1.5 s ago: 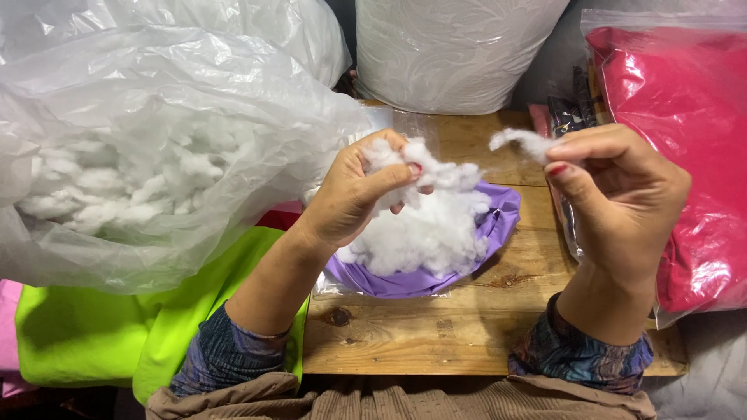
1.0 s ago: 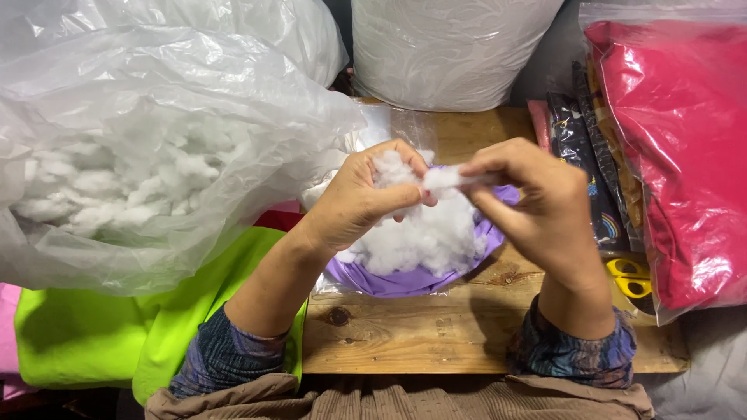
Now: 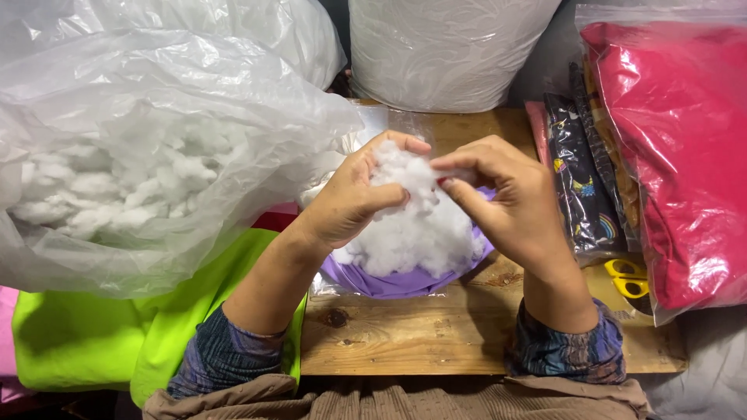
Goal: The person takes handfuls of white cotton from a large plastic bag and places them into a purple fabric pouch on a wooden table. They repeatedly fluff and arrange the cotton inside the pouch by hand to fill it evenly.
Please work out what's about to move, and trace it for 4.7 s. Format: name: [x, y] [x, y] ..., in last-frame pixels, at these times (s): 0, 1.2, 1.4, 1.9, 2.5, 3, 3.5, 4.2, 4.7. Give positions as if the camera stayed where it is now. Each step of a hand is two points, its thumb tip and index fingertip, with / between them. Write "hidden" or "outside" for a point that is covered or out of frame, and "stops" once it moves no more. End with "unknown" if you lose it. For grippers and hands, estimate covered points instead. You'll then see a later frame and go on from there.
white cotton clump: [403, 171] [400, 166] [408, 171] [413, 170] [419, 190] [410, 210] [422, 206] [421, 193] [406, 189]
left hand: [406, 199]/[426, 152] [418, 183]/[420, 162] [414, 181]/[419, 155] [420, 175]/[424, 147] [400, 192]/[407, 171] [378, 224]/[387, 202] [419, 219]/[430, 174] [418, 214]/[431, 177] [408, 186]/[419, 171]
right hand: [440, 180]/[435, 166] [475, 164]/[479, 141] [446, 176]/[432, 160] [457, 185]/[445, 169] [480, 196]/[468, 175] [441, 221]/[432, 209] [449, 226]/[438, 190] [464, 190]/[463, 182] [472, 167]/[466, 170]

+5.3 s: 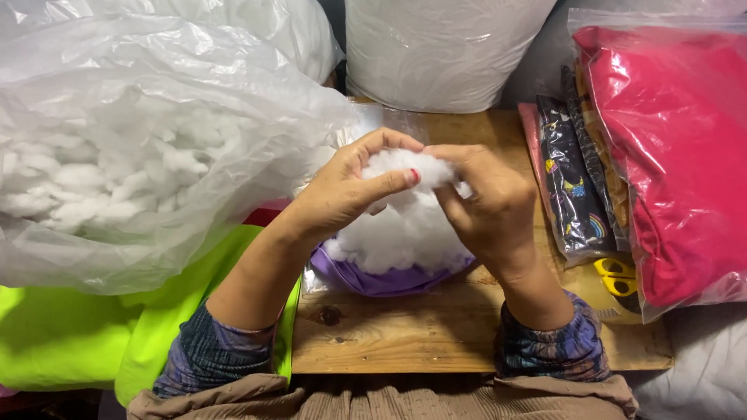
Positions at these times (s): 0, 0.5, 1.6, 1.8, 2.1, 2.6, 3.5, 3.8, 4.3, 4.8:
white cotton clump: [409, 169] [413, 172] [405, 182] [406, 185] [386, 173] [409, 179] [390, 173] [396, 175] [430, 174] [426, 184]
left hand: [419, 175]/[422, 147] [412, 167]/[407, 181] [402, 197]/[418, 128] [405, 205]/[416, 124] [399, 182]/[408, 120] [403, 164]/[405, 144] [389, 145]/[394, 128] [408, 172]/[410, 141] [408, 170]/[398, 155] [422, 181]/[417, 186]
right hand: [433, 172]/[427, 153] [444, 194]/[447, 185] [418, 205]/[413, 152] [432, 186]/[428, 177] [504, 167]/[504, 161] [451, 191]/[454, 191] [445, 221]/[444, 152] [435, 184]/[428, 170] [493, 185]/[494, 167] [444, 195]/[437, 179]

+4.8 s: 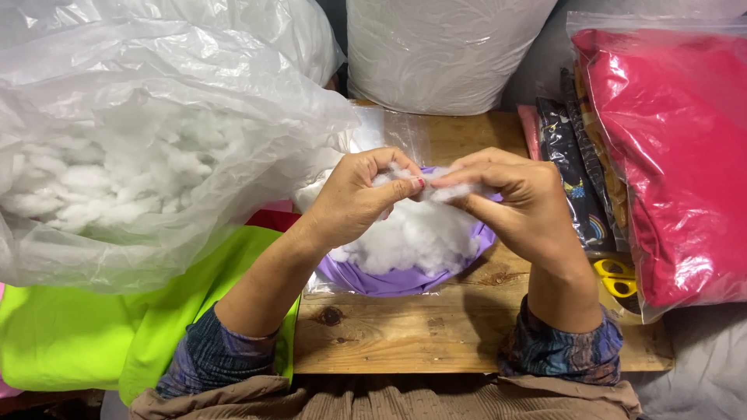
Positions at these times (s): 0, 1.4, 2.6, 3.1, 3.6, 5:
white cotton clump: [426, 184] [439, 185] [468, 165] [483, 161] [472, 169] [414, 219]
left hand: [422, 181]/[418, 186] [416, 178]/[417, 172] [397, 147]/[392, 151] [406, 170]/[410, 152] [432, 212]/[433, 176] [375, 240]/[376, 223]
right hand: [444, 195]/[437, 180] [459, 192]/[458, 173] [485, 173]/[492, 153] [502, 165]/[516, 145] [479, 173]/[490, 158] [441, 235]/[435, 213]

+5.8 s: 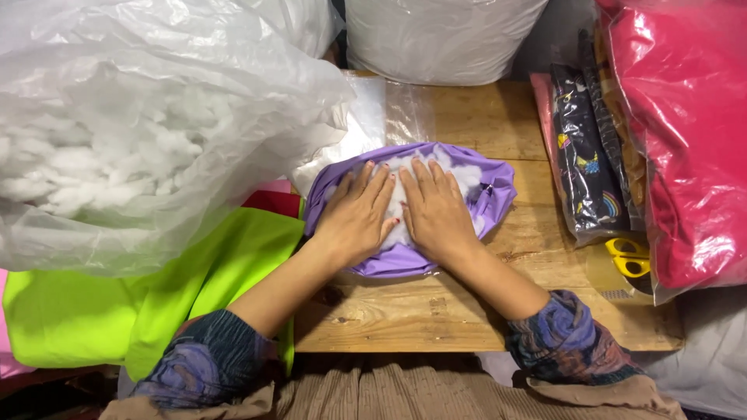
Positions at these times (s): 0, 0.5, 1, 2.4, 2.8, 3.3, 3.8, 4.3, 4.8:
white cotton clump: hidden hidden hidden [130, 163] [201, 166] [312, 128] [370, 143] [364, 148] [372, 174]
left hand: [396, 220]/[390, 179] [428, 210]/[416, 162] [415, 228]/[399, 172] [133, 173]/[120, 160] [163, 175]/[161, 161] [260, 200]/[206, 159] [350, 113]/[384, 133] [385, 167]/[387, 141] [398, 192]/[391, 165]
right hand: [405, 207]/[402, 171] [420, 195]/[420, 158] [415, 210]/[425, 155] [126, 175]/[98, 145] [181, 193]/[177, 158] [315, 147]/[332, 122] [372, 153]/[364, 130] [372, 211]/[366, 154] [384, 228]/[369, 177]

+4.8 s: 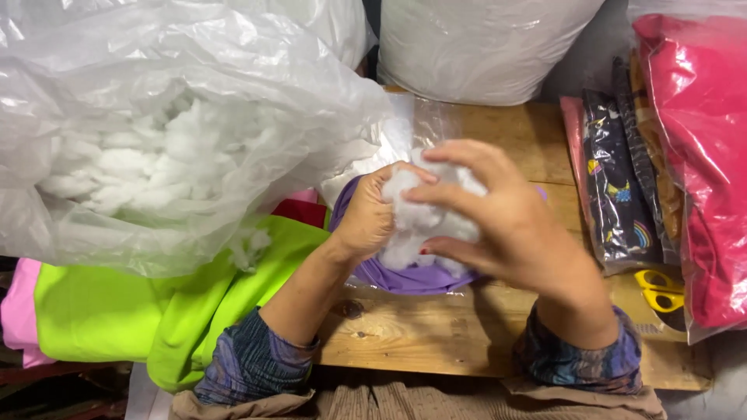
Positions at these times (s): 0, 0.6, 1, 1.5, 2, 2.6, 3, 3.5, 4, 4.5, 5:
white cotton clump: [409, 191] [404, 194] [418, 188] [392, 182] [374, 175] [398, 177] [393, 175] [417, 206] [430, 218] [420, 213] [421, 206]
left hand: [433, 211]/[428, 184] [434, 203]/[427, 198] [437, 204]/[421, 200] [423, 184]/[416, 149] [411, 180]/[406, 156] [435, 189]/[428, 163] [429, 185]/[423, 163] [443, 210]/[443, 194] [451, 216]/[448, 203] [438, 211]/[440, 201] [445, 222]/[432, 175]
right hand: [420, 248]/[411, 198] [642, 135]/[649, 120] [461, 184]/[442, 175] [494, 171]/[502, 169] [431, 226]/[435, 224] [465, 215]/[463, 197] [447, 229]/[448, 207] [462, 247]/[459, 207] [450, 215]/[452, 215] [609, 190]/[621, 180] [442, 235]/[452, 186]

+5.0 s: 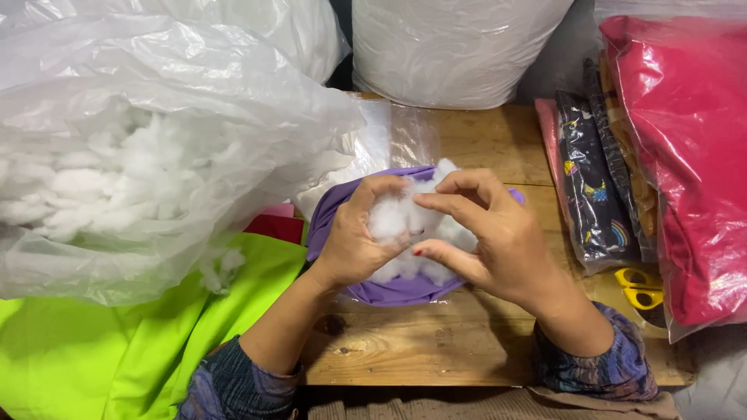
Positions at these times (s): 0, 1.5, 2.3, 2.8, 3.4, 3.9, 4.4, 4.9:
white cotton clump: [394, 218] [369, 206] [391, 216] [369, 205] [384, 212] [375, 183] [401, 176] [379, 158]
left hand: [420, 234]/[404, 186] [394, 211]/[386, 173] [414, 233]/[404, 164] [400, 221]/[386, 168] [407, 234]/[396, 178] [401, 196]/[400, 148] [428, 197]/[427, 149] [399, 154]/[394, 129]
right hand: [416, 248]/[423, 198] [482, 201]/[478, 186] [429, 217]/[430, 212] [509, 184]/[497, 177] [416, 229]/[408, 203] [542, 230]/[555, 191] [500, 225]/[493, 198] [592, 231]/[598, 218]

